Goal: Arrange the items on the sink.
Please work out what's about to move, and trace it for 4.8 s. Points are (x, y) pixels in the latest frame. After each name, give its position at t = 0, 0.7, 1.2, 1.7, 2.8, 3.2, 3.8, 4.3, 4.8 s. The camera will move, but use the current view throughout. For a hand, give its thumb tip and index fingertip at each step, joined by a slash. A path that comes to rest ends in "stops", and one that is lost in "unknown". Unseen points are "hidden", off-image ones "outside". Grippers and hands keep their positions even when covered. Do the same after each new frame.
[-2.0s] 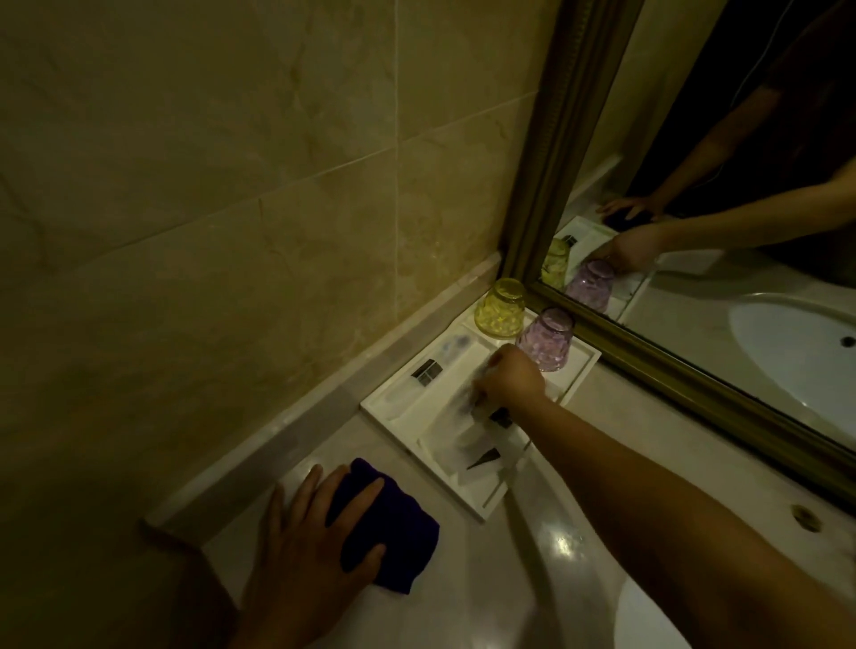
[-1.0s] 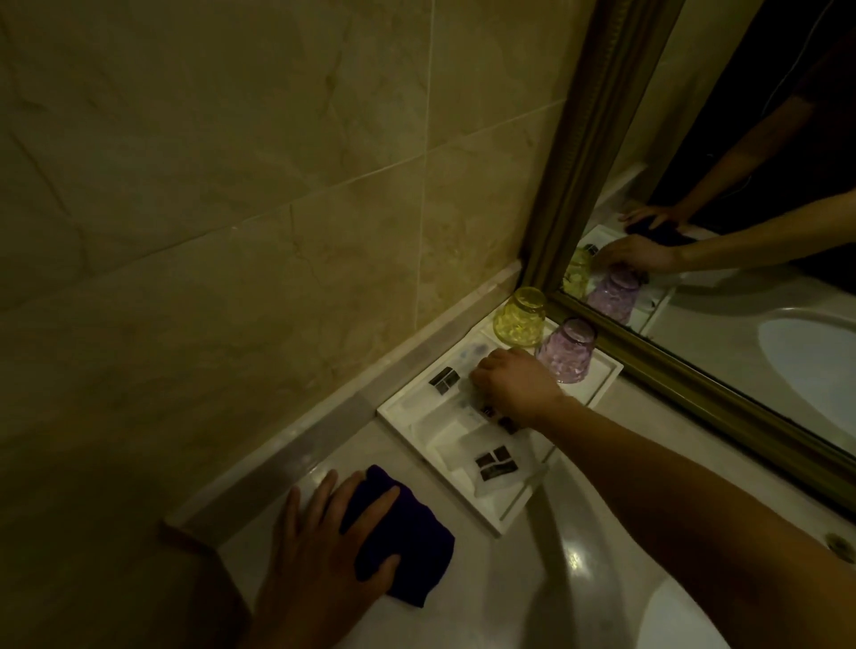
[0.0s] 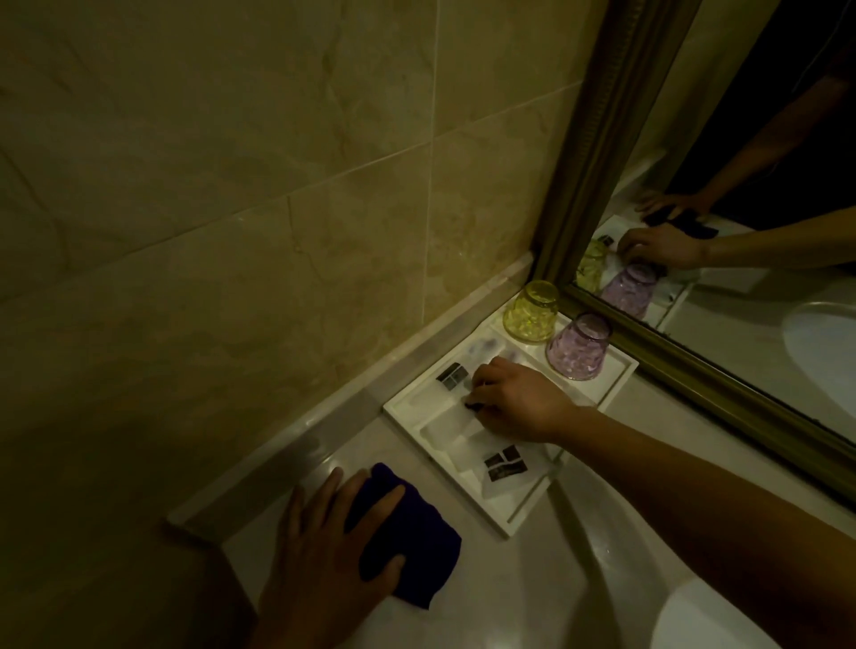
long white comb packet: hidden hidden (525, 421) (504, 404) (494, 410) stops
left hand: (399, 579)/(397, 490) (399, 581)/(398, 485) (401, 567)/(397, 482) (403, 557)/(396, 480) (400, 561)/(395, 481) (399, 556)/(394, 480) (401, 557)/(394, 479) (400, 561)/(394, 489) (400, 566)/(392, 493)
right hand: (477, 409)/(470, 400) (445, 432)/(457, 415) (551, 427)/(537, 407) (527, 407)/(521, 398) (511, 463)/(513, 424) (534, 450)/(516, 430) (515, 472)/(520, 449) (499, 507)/(495, 461) (565, 460)/(561, 437)

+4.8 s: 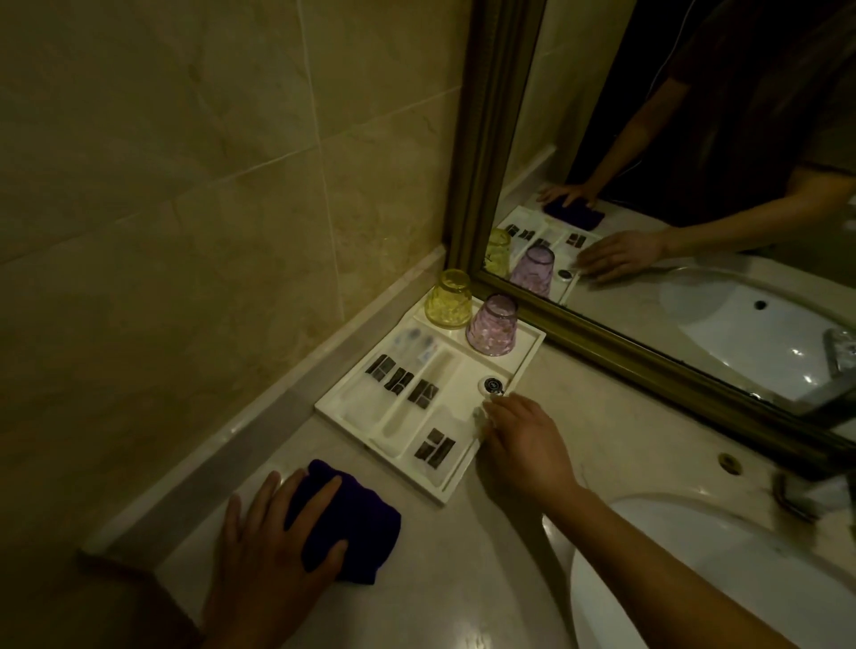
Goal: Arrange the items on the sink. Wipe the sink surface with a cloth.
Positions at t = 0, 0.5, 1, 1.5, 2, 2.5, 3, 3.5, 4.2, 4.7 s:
purple cloth: (344, 521) (344, 521) (344, 521) (342, 530) (429, 620) outside outside outside outside outside
left hand: (344, 552)/(331, 486) (341, 557)/(332, 489) (341, 553)/(330, 485) (338, 499)/(326, 458) (371, 518)/(389, 501) outside/(441, 579) outside/(447, 587) (435, 648)/(445, 584) (407, 642)/(428, 587) outside/(435, 592)
right hand: (487, 426)/(484, 408) (480, 417)/(477, 399) (465, 441)/(465, 436) (369, 518)/(382, 468) (439, 607)/(438, 569) outside outside outside outside outside

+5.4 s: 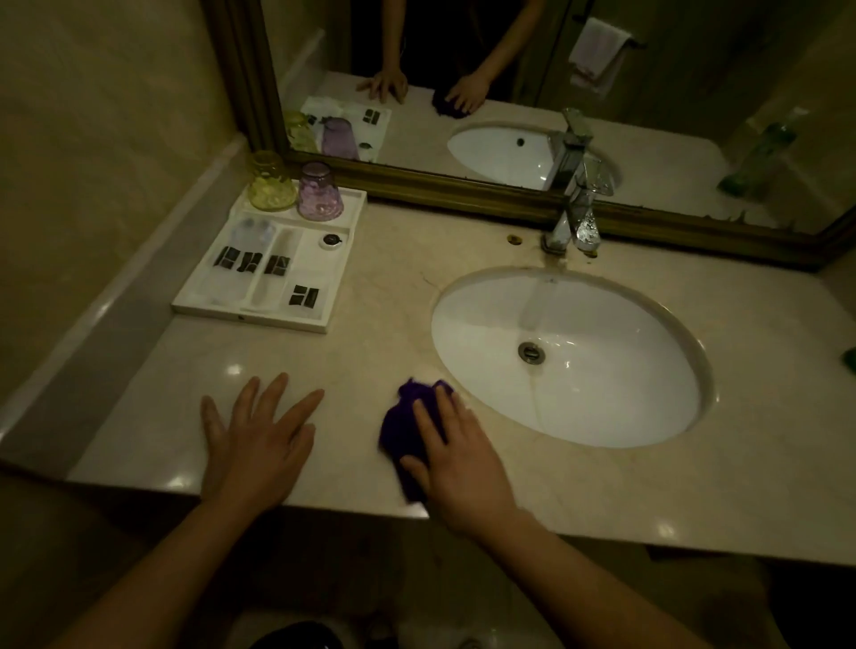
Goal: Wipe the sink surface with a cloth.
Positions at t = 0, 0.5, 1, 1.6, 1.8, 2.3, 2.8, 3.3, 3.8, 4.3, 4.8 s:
purple cloth: (419, 432) (397, 360) (452, 409) (506, 435) (502, 455) (457, 432) (396, 448) (351, 381) (394, 438) (402, 460) (548, 462)
left hand: (307, 422)/(314, 389) (297, 415)/(307, 383) (296, 413)/(303, 378) (293, 412)/(302, 377) (293, 414)/(303, 378) (295, 412)/(302, 376) (294, 413)/(301, 377) (287, 412)/(288, 376) stops
right hand: (406, 451)/(423, 399) (379, 365)/(405, 325) (433, 423)/(460, 385) (520, 426)/(504, 421) (513, 444)/(520, 400) (441, 453)/(451, 415) (384, 480)/(392, 433) (335, 408)/(344, 364) (387, 470)/(392, 424) (390, 496)/(397, 449) (535, 494)/(539, 450)

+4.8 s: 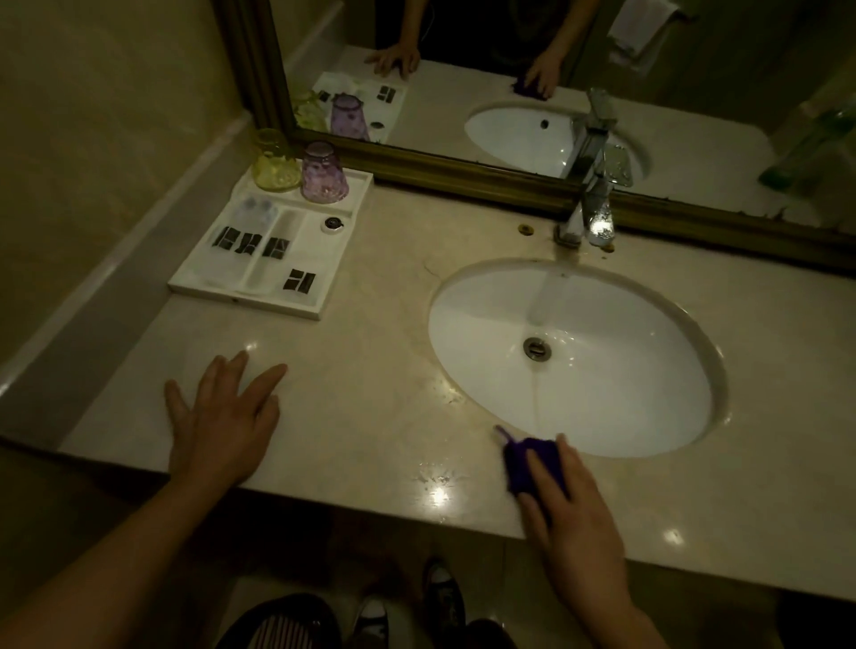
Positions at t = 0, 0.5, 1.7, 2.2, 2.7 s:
purple cloth: (535, 468) (333, 483) (270, 496) (337, 365) (265, 389)
left hand: (270, 397)/(277, 366) (266, 396)/(275, 369) (257, 396)/(271, 373) (235, 392)/(236, 361) (218, 384)/(193, 358)
right hand: (518, 501)/(527, 455) (342, 517)/(330, 474) (278, 525)/(266, 488) (335, 390)/(340, 356) (262, 417)/(265, 379)

